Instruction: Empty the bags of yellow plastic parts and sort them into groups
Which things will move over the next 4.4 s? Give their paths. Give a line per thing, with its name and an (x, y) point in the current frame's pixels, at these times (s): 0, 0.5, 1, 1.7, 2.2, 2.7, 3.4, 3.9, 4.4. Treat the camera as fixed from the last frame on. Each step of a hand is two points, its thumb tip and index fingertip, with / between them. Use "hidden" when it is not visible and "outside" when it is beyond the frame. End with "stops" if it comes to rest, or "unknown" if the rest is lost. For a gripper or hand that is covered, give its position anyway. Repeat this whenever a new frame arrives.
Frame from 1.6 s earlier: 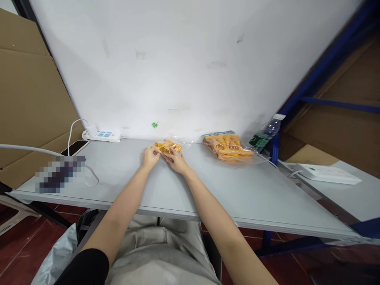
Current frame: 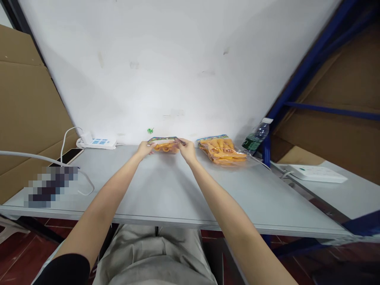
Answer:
clear plastic bag with colorful header: (164, 145) (166, 140) (165, 133) (159, 148) (164, 157) (160, 155) (167, 149) (171, 141) (114, 126)
left hand: (158, 143)/(156, 144) (157, 135)/(158, 137) (148, 124)/(153, 120) (147, 148)/(146, 153) (154, 151)/(153, 157) (144, 147)/(147, 153) (154, 154)/(150, 145) (163, 160)/(175, 152) (118, 143)/(122, 132)
right hand: (174, 137)/(172, 140) (176, 133)/(174, 135) (185, 120)/(173, 121) (178, 149)/(176, 150) (175, 150)/(176, 153) (175, 149)/(173, 153) (182, 149)/(179, 151) (186, 147)/(181, 147) (174, 152)/(172, 152)

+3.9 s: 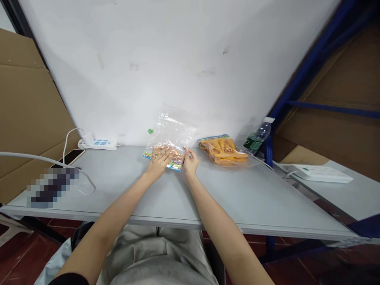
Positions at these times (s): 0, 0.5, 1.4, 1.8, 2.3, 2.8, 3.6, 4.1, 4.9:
clear plastic bag with colorful header: (170, 142) (115, 127) (101, 143) (100, 145) (98, 150) (97, 160) stops
clear plastic bag with colorful header: (221, 146) (221, 146) (221, 146) (221, 146) (221, 146) (221, 146) (189, 132) (160, 147) (163, 148)
bunch of yellow plastic parts: (220, 146) (220, 146) (220, 146) (220, 146) (220, 146) (221, 146) (187, 131) (160, 147) (163, 149)
left hand: (163, 160)/(176, 152) (119, 144)/(123, 133) (113, 154)/(111, 146) (112, 153)/(112, 148) (116, 152)/(113, 146) (147, 157)/(149, 148) (157, 142)/(159, 145) (146, 141)/(151, 142) (152, 147)/(154, 150)
right hand: (186, 147)/(182, 147) (174, 152)/(172, 152) (169, 162)/(170, 154) (172, 163)/(173, 154) (188, 153)/(188, 151) (215, 150)/(207, 149) (192, 129)/(183, 138) (176, 140)/(173, 144) (170, 154)/(169, 154)

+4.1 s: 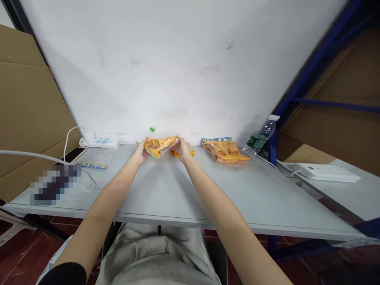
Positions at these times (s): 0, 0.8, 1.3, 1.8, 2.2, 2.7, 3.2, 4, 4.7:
clear plastic bag with colorful header: (162, 146) (165, 146) (164, 146) (164, 141) (166, 127) (168, 145) (165, 152) (174, 145) (164, 152)
bunch of yellow plastic parts: (161, 146) (165, 147) (164, 146) (165, 146) (167, 154) stops
left hand: (148, 139)/(153, 140) (154, 145)/(156, 148) (153, 143)/(157, 147) (153, 131)/(155, 134) (149, 114)/(154, 113) (149, 140)/(154, 141) (152, 148)/(149, 151) (156, 136)/(165, 140) (154, 133)/(153, 138)
right hand: (178, 138)/(175, 143) (172, 152)/(171, 153) (174, 146)/(173, 147) (178, 131)/(181, 132) (185, 112)/(188, 119) (181, 137)/(180, 138) (176, 149)/(177, 147) (188, 144)/(187, 142) (180, 145)/(180, 146)

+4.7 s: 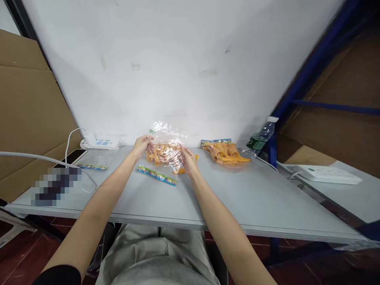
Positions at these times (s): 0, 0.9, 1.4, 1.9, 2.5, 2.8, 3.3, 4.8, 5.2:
clear plastic bag with colorful header: (164, 154) (166, 153) (171, 145) (171, 143) (104, 146) (99, 156) (98, 153) (100, 158) (100, 158)
left hand: (154, 135)/(153, 139) (148, 133)/(150, 136) (157, 139)/(150, 127) (162, 157)/(174, 149) (99, 157)/(108, 154) (111, 163)/(107, 158) (117, 162)/(112, 154) (160, 157)/(153, 151) (162, 157)/(155, 150)
right hand: (180, 146)/(179, 148) (182, 146)/(178, 149) (186, 145)/(181, 147) (186, 145)/(182, 145) (182, 148)/(180, 149) (181, 148)/(180, 149) (180, 149)/(179, 151) (216, 154)/(210, 155) (221, 154)/(211, 153)

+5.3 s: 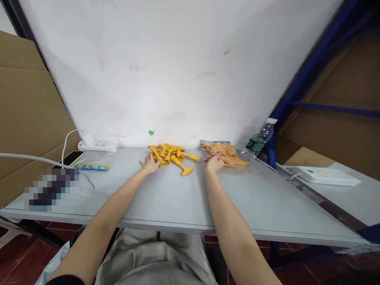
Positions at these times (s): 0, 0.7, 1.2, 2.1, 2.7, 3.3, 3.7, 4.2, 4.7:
clear plastic bag with colorful header: (223, 150) (184, 137) (165, 152) (164, 146) (164, 135) (170, 143) (163, 151) stops
bunch of yellow plastic parts: (223, 150) (182, 137) (164, 152) (164, 150) (165, 157) stops
left hand: (161, 158)/(153, 152) (151, 142)/(154, 141) (151, 145)/(154, 145) (150, 138)/(154, 142) (144, 118)/(151, 122) (153, 142)/(156, 143) (153, 141)/(151, 147) (154, 143)/(150, 152) (152, 143)/(152, 149)
right hand: (220, 153)/(210, 153) (197, 130)/(191, 132) (183, 141)/(182, 146) (178, 143)/(177, 144) (181, 118)/(180, 123) (185, 133)/(181, 135) (175, 145)/(176, 149) (179, 143)/(180, 147) (180, 139)/(183, 146)

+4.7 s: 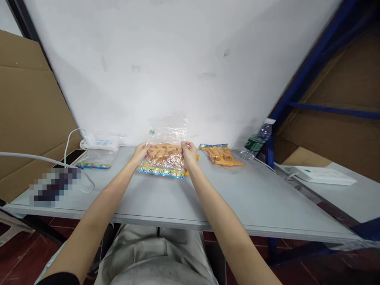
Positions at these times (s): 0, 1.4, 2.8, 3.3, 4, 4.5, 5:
clear plastic bag with colorful header: (166, 150) (174, 147) (97, 155) stops
left hand: (153, 141)/(152, 147) (172, 170)/(174, 151) (113, 163)/(108, 161) (129, 160)/(127, 151) (153, 156)/(152, 158) (158, 149)/(157, 149) (158, 149)/(157, 145)
right hand: (180, 139)/(183, 145) (191, 139)/(190, 141) (183, 166)/(180, 161) (182, 163)/(180, 159) (182, 163)/(183, 163) (182, 162)/(182, 162) (214, 157)/(207, 155)

